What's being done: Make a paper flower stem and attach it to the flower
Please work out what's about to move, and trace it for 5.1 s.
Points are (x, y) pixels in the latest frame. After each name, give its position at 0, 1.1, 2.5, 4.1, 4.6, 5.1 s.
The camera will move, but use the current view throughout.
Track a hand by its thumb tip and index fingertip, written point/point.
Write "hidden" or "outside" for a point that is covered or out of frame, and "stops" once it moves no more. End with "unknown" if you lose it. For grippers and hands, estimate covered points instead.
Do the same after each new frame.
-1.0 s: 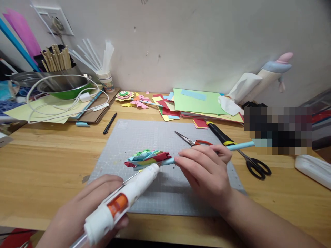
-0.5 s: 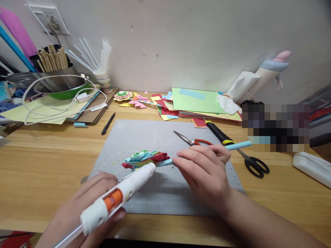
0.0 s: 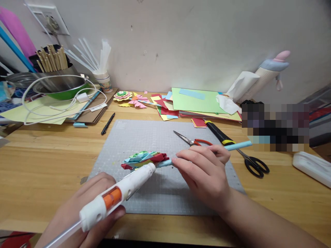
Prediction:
white hot glue gun: hidden (119, 192) hidden (120, 158) (123, 168) (126, 179)
multicolored paper flower with light blue stem: (145, 160) (145, 159) (150, 154) (151, 154) (146, 146) (146, 145)
right hand: (178, 160)/(172, 162) (178, 160)/(171, 162) (174, 162)/(169, 154) (171, 161)/(169, 158) stops

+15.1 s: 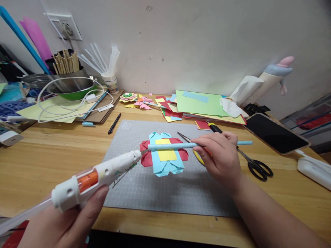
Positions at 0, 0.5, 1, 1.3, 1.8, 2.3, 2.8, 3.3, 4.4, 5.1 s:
white hot glue gun: hidden hidden (100, 167) (115, 161) (124, 158) (123, 156) (120, 156) (122, 154) (123, 159) (151, 155)
multicolored paper flower with light blue stem: (165, 150) (166, 151) (161, 151) (157, 153) (157, 152) (157, 153) (157, 152) (157, 152) (158, 152) (161, 151)
right hand: (193, 145)/(190, 142) (193, 145)/(189, 143) (183, 147)/(181, 147) (179, 151)/(177, 152) (179, 156)/(164, 151) (177, 155)/(164, 153) (179, 155)/(164, 152) (179, 155)/(164, 151) (178, 154)/(167, 147) (162, 200)/(151, 216)

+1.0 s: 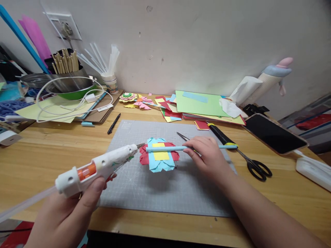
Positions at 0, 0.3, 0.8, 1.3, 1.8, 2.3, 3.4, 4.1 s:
white hot glue gun: (99, 167) (114, 161) (124, 158) (123, 156) (119, 156) (121, 154) (123, 159) (151, 156)
left hand: (101, 176)/(106, 175) (115, 169)/(117, 174) (125, 165)/(126, 173) (124, 163)/(124, 174) (120, 157)/(123, 177) (122, 157)/(120, 176) (121, 163)/(132, 174) (141, 170)/(142, 152)
right hand: (183, 147)/(181, 147) (179, 151)/(176, 153) (179, 156)/(163, 151) (176, 156)/(164, 153) (179, 155)/(164, 152) (179, 155)/(164, 151) (178, 154)/(167, 147) (161, 201)/(151, 217)

